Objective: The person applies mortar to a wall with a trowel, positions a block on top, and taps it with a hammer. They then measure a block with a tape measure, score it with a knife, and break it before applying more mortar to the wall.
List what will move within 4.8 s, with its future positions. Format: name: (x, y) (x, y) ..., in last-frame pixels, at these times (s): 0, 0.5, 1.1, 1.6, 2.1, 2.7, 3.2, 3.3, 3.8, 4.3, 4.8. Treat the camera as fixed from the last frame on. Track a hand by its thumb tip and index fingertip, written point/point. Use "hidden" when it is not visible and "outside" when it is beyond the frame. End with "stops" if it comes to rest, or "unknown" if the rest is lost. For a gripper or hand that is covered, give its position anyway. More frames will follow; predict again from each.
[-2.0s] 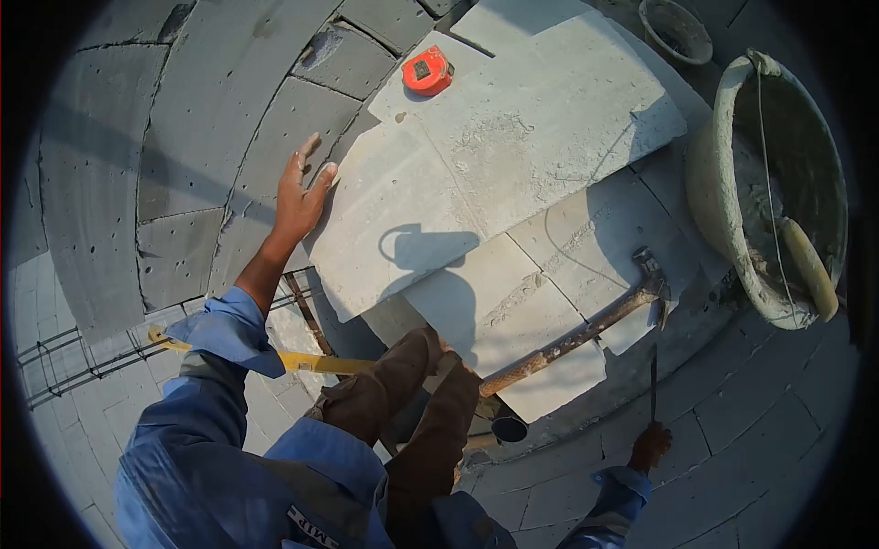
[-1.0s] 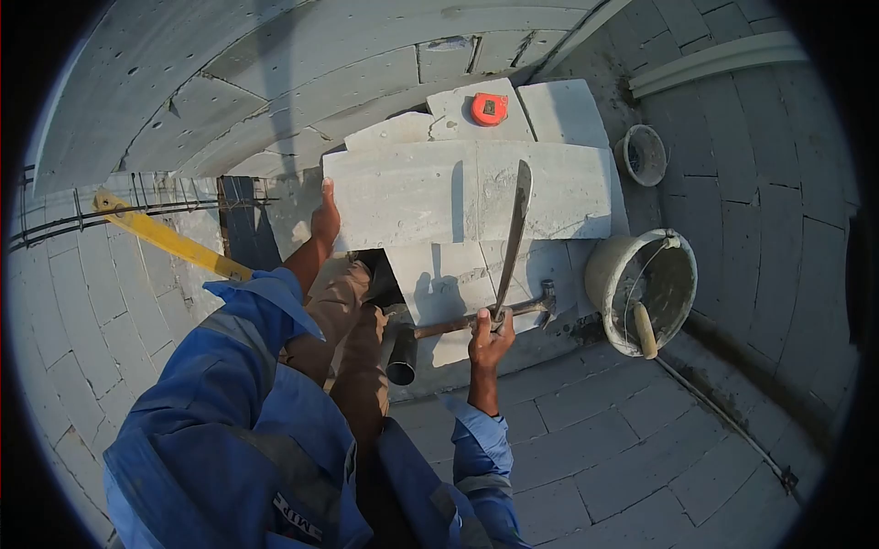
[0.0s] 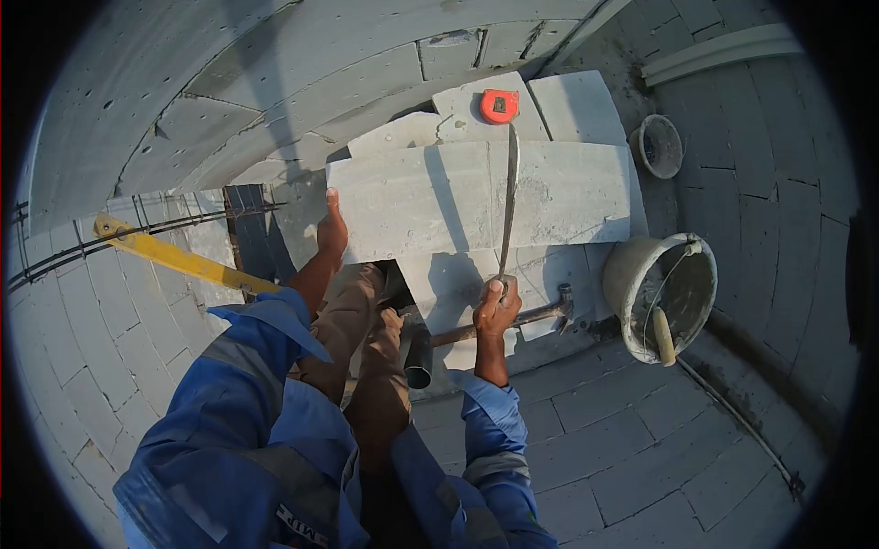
machete with wooden handle: (510, 213) (497, 209) (496, 204) (515, 210) (497, 199) (497, 200) (513, 201) (497, 199) (505, 199) (496, 198) (515, 199)

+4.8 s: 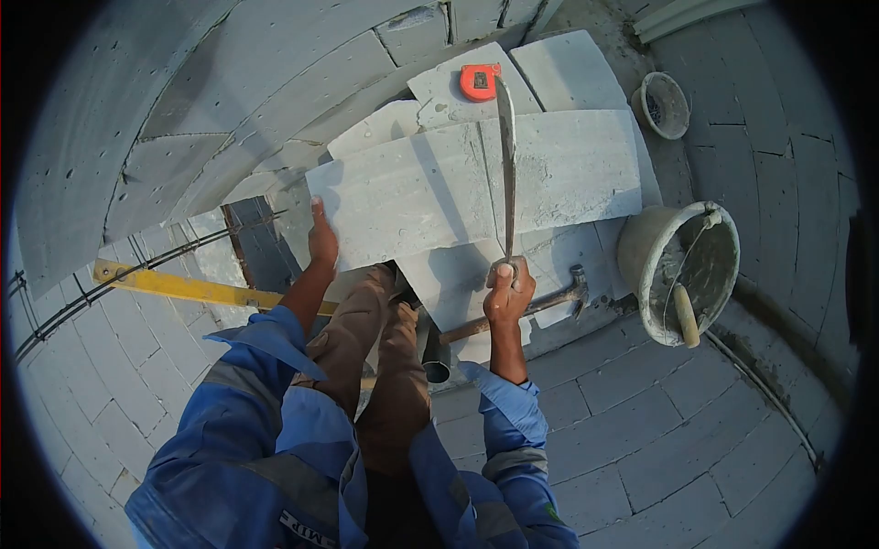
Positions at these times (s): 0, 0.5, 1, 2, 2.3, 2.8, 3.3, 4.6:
machete with wooden handle: (510, 181) (491, 184) (509, 182) (490, 183) (492, 181) (499, 177) (489, 182) (493, 183)

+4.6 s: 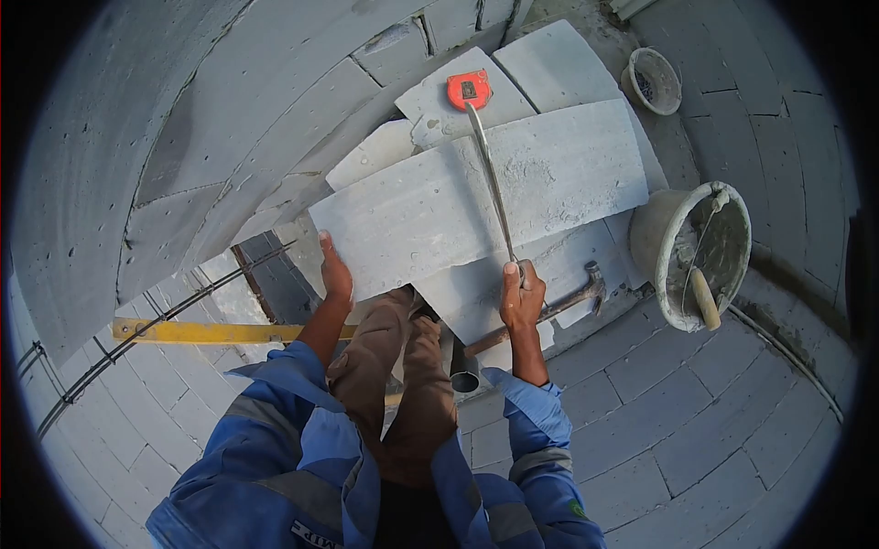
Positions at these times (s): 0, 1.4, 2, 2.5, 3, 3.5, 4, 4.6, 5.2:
machete with wooden handle: (496, 195) (578, 314) (579, 238) (564, 249) stops
light gray concrete block: (478, 195) (483, 196) (501, 181) (504, 175) (494, 187) (475, 199) (489, 211) (478, 205) (477, 211)
claw hammer: (545, 313) (545, 313) (545, 313) (545, 313) (545, 313) (545, 313) (545, 313) (573, 344) (525, 273)
left hand: (320, 230)/(335, 235) (321, 245)/(346, 246) (373, 280)/(414, 314) (351, 287)/(395, 286) (341, 309)/(375, 291) (305, 254)/(352, 241) (330, 253)/(361, 253) (338, 264)/(365, 262) (368, 280)/(369, 281)
right hand: (507, 263)/(512, 279) (539, 365)/(538, 371) (532, 280)/(557, 278) (626, 40)/(624, 53) (624, 45)/(655, 76) (583, 76)/(608, 95) (548, 322)/(565, 335) (562, 350)/(555, 355) (522, 301)/(534, 291)

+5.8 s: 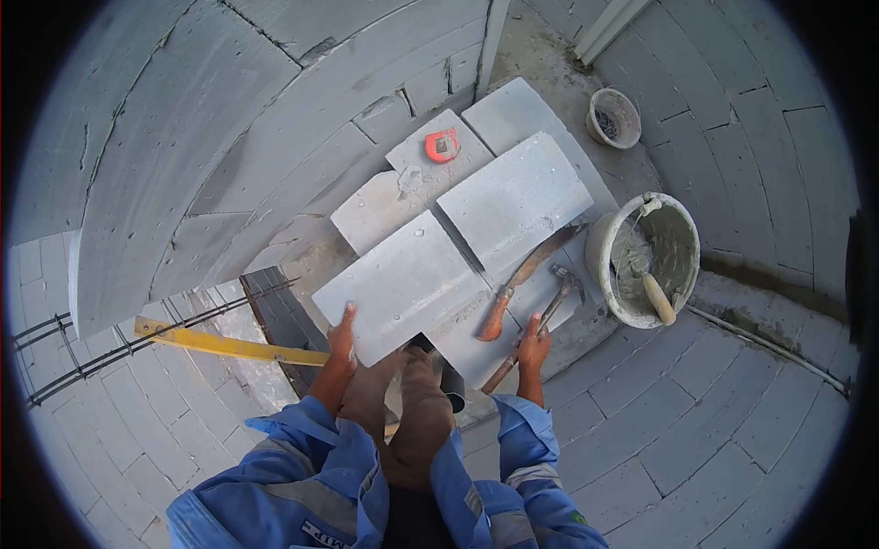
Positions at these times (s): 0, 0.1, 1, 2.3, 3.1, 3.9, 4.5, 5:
light gray concrete block: (398, 285) (397, 285) (402, 283) (381, 265) stops
mortar trowel: (646, 276) (646, 276) (646, 276) (652, 263) (653, 284) (611, 257) (84, 271) (121, 295)
left hand: (351, 303)/(350, 310) (346, 303)/(346, 312) (379, 332)/(409, 342) (338, 325)/(349, 333) (335, 328)/(337, 329) (262, 390)/(274, 389) (85, 366)/(86, 356) (69, 314)/(75, 301)
right hand: (536, 313)/(526, 326) (534, 314)/(550, 323) (377, 281)/(443, 249) (643, 278)/(648, 270) (647, 345)/(658, 334) (585, 371)/(610, 349) (96, 329)/(100, 315) (130, 369)/(144, 348)

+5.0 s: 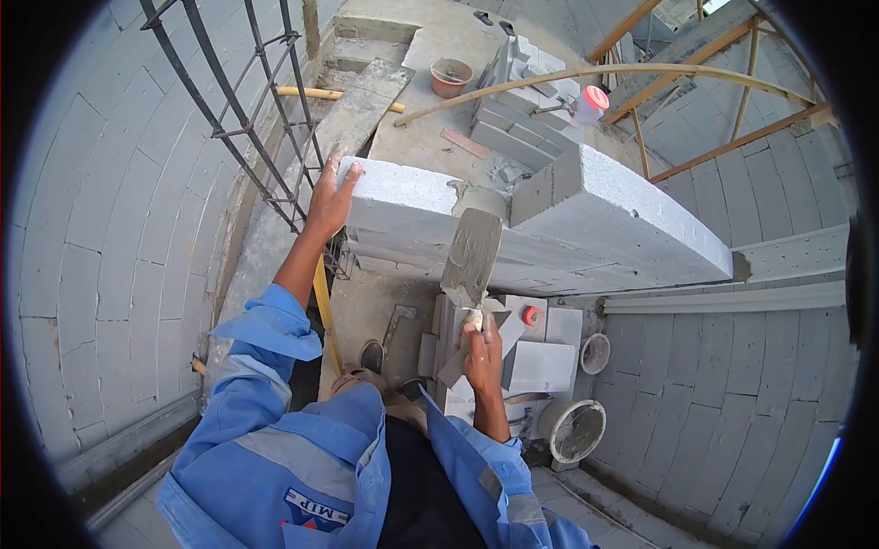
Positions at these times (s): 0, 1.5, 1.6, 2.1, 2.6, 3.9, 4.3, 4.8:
mortar trowel: (470, 272) (460, 204) (471, 195) (468, 202) (395, 218) (469, 157) (412, 154) (368, 198)
right hand: (468, 323)/(465, 315) (487, 255)/(514, 243) (504, 233)/(529, 235) (507, 233)/(516, 253) (413, 286)/(433, 250) (538, 173)/(523, 160) (440, 228)/(459, 211) (385, 243)/(357, 251)

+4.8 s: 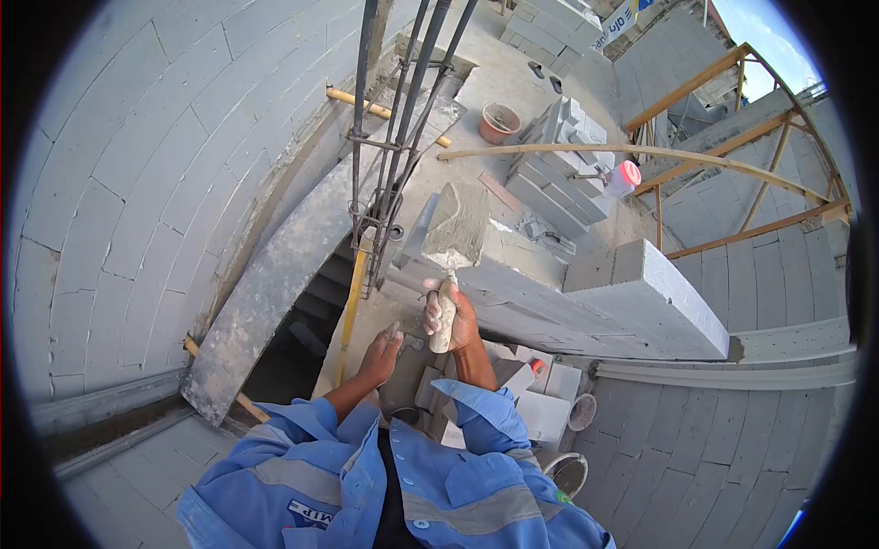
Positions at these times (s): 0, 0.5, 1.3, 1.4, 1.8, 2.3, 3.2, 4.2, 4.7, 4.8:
mortar trowel: (455, 240) (446, 291) (452, 289) (455, 329) (550, 457) (576, 500) (550, 489) (571, 490) (588, 419) (581, 387)
left hand: (397, 335)/(394, 325) (353, 342)/(349, 345) (388, 347)/(380, 345) (389, 350)/(381, 348) (385, 347)/(376, 350) (383, 385)/(373, 380) (363, 422)/(349, 415) (395, 414)/(384, 406) (394, 407)/(378, 398) (384, 406)/(368, 398)
right hand: (457, 285)/(425, 284) (453, 331)/(423, 336) (467, 345)/(482, 321) (475, 381)/(486, 357) (530, 483)/(537, 485) (570, 514)/(567, 515) (543, 505)/(548, 500) (548, 504)/(549, 500) (564, 467)/(561, 447) (560, 443)/(558, 421)

